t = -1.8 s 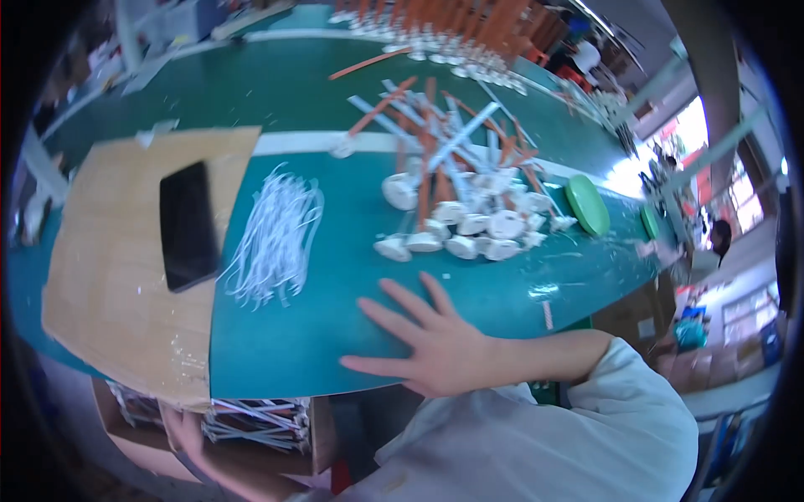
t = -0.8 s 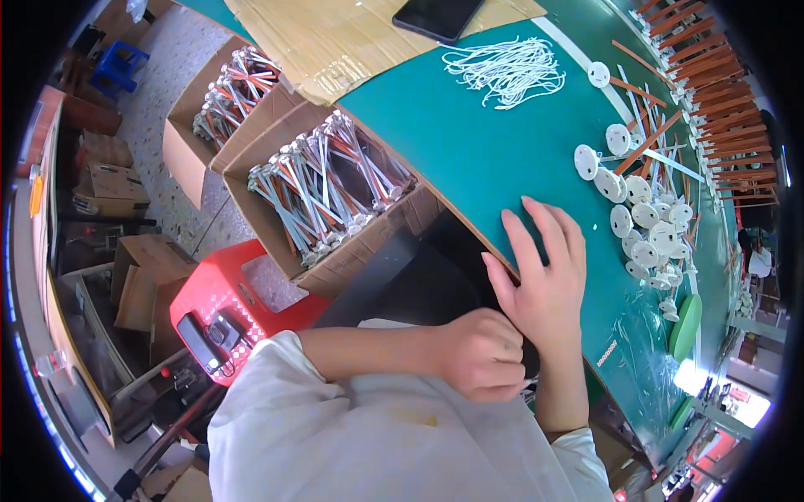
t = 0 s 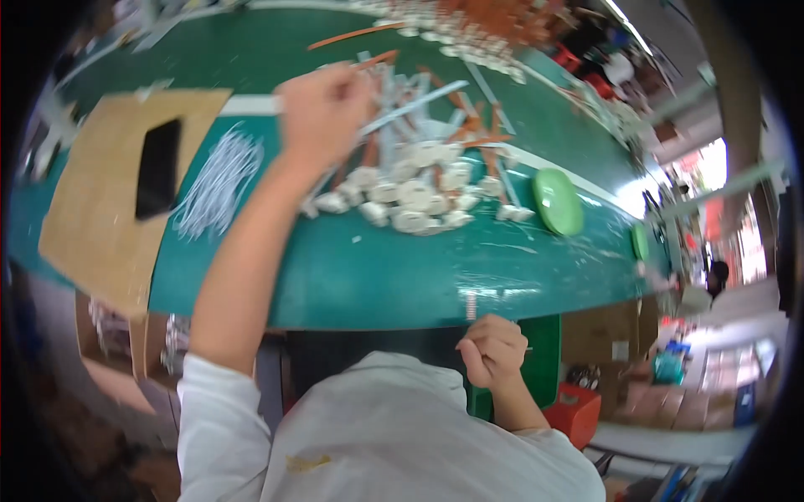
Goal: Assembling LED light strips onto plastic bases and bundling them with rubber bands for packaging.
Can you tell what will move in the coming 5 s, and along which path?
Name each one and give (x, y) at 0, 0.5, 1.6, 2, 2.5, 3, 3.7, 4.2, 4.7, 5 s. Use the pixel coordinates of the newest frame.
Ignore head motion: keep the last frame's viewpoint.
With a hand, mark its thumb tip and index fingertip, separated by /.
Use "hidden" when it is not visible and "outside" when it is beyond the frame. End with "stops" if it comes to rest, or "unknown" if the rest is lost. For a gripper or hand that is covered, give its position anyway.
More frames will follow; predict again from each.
bundle of LED strips on white bases: hidden (348, 145) (255, 80) (263, 57) (371, 96) (331, 55) (349, 15) (292, 64) (279, 71) (297, 71)
left hand: (377, 89)/(369, 97) (363, 117)/(342, 126) (291, 57)/(274, 81) (299, 49)/(293, 74) (380, 110)/(357, 106) (361, 33)/(357, 45) outside/(388, 2) (320, 51)/(317, 40) (311, 63)/(307, 53) (331, 61)/(319, 68)
right hand: (464, 337)/(471, 349) (530, 247)/(533, 244) (494, 191)/(499, 193) (363, 318)/(376, 315) (358, 305)/(366, 297) (355, 302)/(352, 293) (355, 298)/(354, 288) stops

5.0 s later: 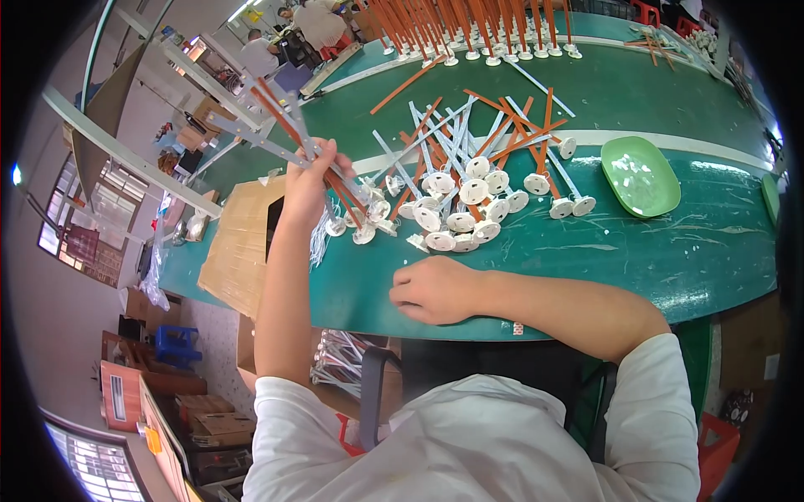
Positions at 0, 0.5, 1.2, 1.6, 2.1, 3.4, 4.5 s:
bundle of LED strips on white bases: (314, 157) (356, 145) (371, 137) (323, 113) (373, 129) (275, 154) (329, 237)
left hand: (331, 141)/(330, 148) (393, 144)/(365, 148) (385, 140)/(375, 143) (341, 96)/(340, 107) (398, 115)/(384, 124) (293, 122)/(303, 119) (382, 276)/(390, 237)
right hand: (407, 309)/(406, 303) (404, 311)/(404, 304) (406, 310)/(405, 304) (406, 309)/(405, 303) (406, 308)/(405, 304) (410, 307)/(408, 300) (249, 213)/(259, 235)

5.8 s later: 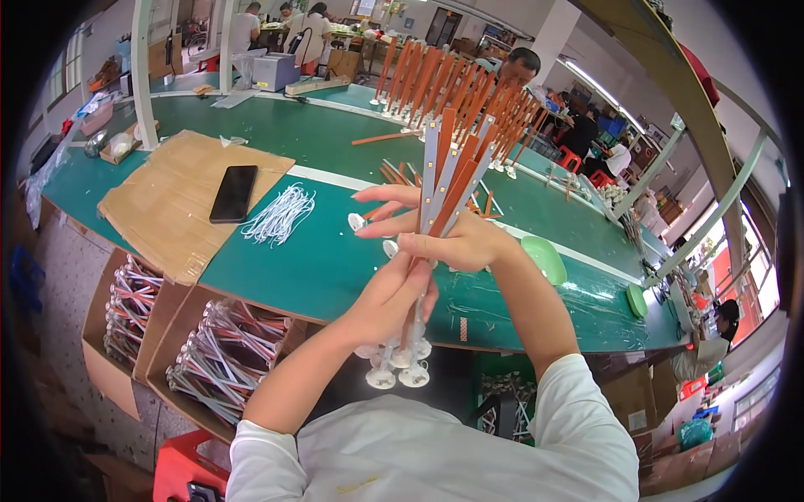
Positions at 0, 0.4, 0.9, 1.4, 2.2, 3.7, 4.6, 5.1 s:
bundle of LED strips on white bases: (422, 251) (412, 241) (353, 228) (360, 243) (292, 283) (444, 341) (462, 360) (451, 364)
white twist tie: hidden hidden hidden hidden hidden (448, 376) (454, 380) (463, 367)
left hand: (426, 261)/(439, 270) (402, 254)/(423, 276) (359, 269)/(380, 273) (370, 280)/(392, 292) (286, 281)/(296, 296) (450, 361)/(453, 362) (456, 392)/(459, 381) (445, 367)/(457, 379)
right hand: (401, 247)/(367, 238) (386, 239)/(353, 218) (313, 236)/(329, 243) (323, 243)/(335, 244) (309, 224)/(306, 220) (459, 369)/(461, 365) (463, 384)/(461, 381) (466, 374)/(483, 366)

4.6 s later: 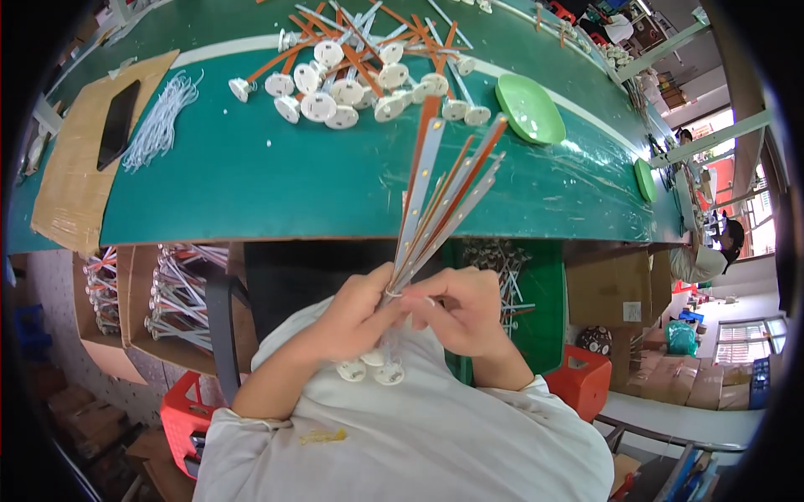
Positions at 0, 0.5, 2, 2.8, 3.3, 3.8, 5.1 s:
bundle of LED strips on white bases: (412, 257) (395, 264) (432, 276) (435, 286) (429, 274) (429, 278) (436, 278)
white twist tie: (396, 295) (411, 271) (427, 288) (433, 299) (431, 291) (428, 297) (435, 290)
left hand: (406, 306)/(410, 288) (386, 270)/(407, 286) (422, 322)/(422, 284) (420, 330)/(429, 293) (415, 325)/(420, 293) (415, 324)/(419, 289) (423, 325)/(430, 292)
right hand: (410, 300)/(406, 297) (415, 282)/(440, 270) (441, 278)/(441, 300) (443, 303)/(440, 294) (445, 289)/(439, 285) (431, 300)/(435, 296) (455, 290)/(439, 301)

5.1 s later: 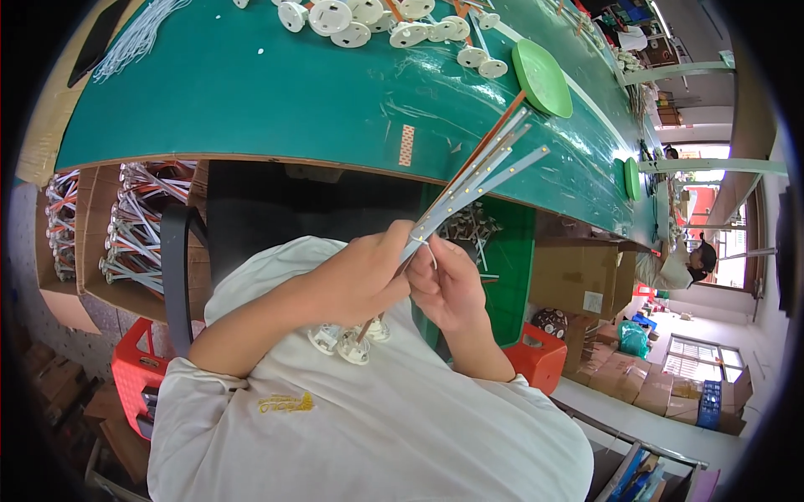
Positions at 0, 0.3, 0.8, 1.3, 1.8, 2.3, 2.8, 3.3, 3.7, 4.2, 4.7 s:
bundle of LED strips on white bases: (425, 228) (420, 227) (417, 220) (417, 219) (328, 186) (64, 282) (185, 143) (191, 160) hidden hidden hidden
white twist tie: (421, 242) (423, 241) (413, 235) (412, 233) (324, 219) hidden hidden hidden hidden hidden hidden
left hand: (405, 279)/(416, 244) (398, 272)/(405, 238) (394, 268)/(410, 234) (393, 268)/(415, 225) (347, 236)/(374, 194) (50, 282)/(57, 272) (193, 137)/(186, 149) (201, 153)/(196, 162) (77, 248)/(83, 236) outside outside
right hand: (443, 246)/(423, 255) (437, 243)/(446, 231) (429, 237)/(415, 242) (423, 242)/(427, 235) (355, 205)/(371, 193) (202, 134)/(194, 116) (203, 121)/(225, 96) (179, 138)/(204, 105) (157, 178)/(163, 136) (223, 251)/(222, 236) (227, 251)/(225, 240)

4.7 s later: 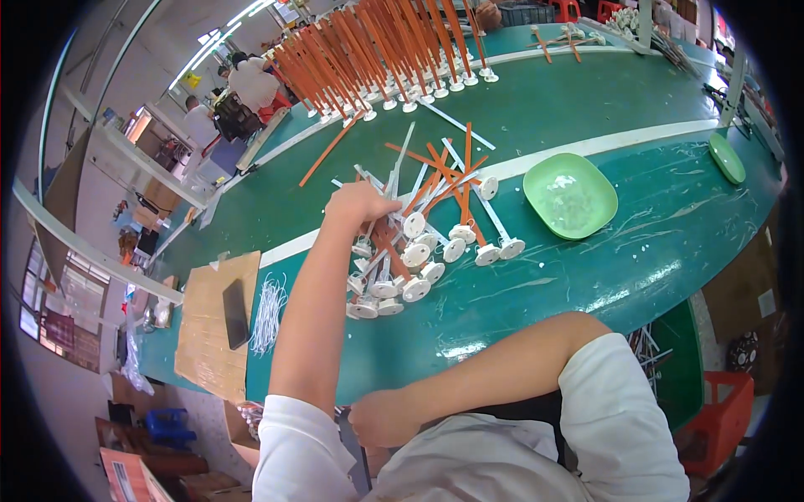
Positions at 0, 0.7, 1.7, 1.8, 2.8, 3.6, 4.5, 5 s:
bundle of LED strips on white bases: (381, 207) (357, 189) (343, 202) (341, 199) (269, 214) (205, 231) (130, 293) hidden
small bunch of LED strips on white bases: hidden hidden hidden hidden hidden (373, 249) (407, 235) (393, 417)
left hand: (398, 209)/(370, 218) (372, 189)/(340, 170) (381, 197)/(379, 197) (380, 195)/(378, 198) (284, 174)/(278, 177) (186, 202)/(191, 203) (105, 279)/(108, 279) unknown
right hand: (382, 442)/(381, 435) (384, 431)/(381, 428) (385, 430)/(382, 425) (385, 430)/(382, 425) (386, 432)/(383, 426) (347, 292)/(352, 267) (404, 166)/(383, 212) (387, 428)/(387, 421)

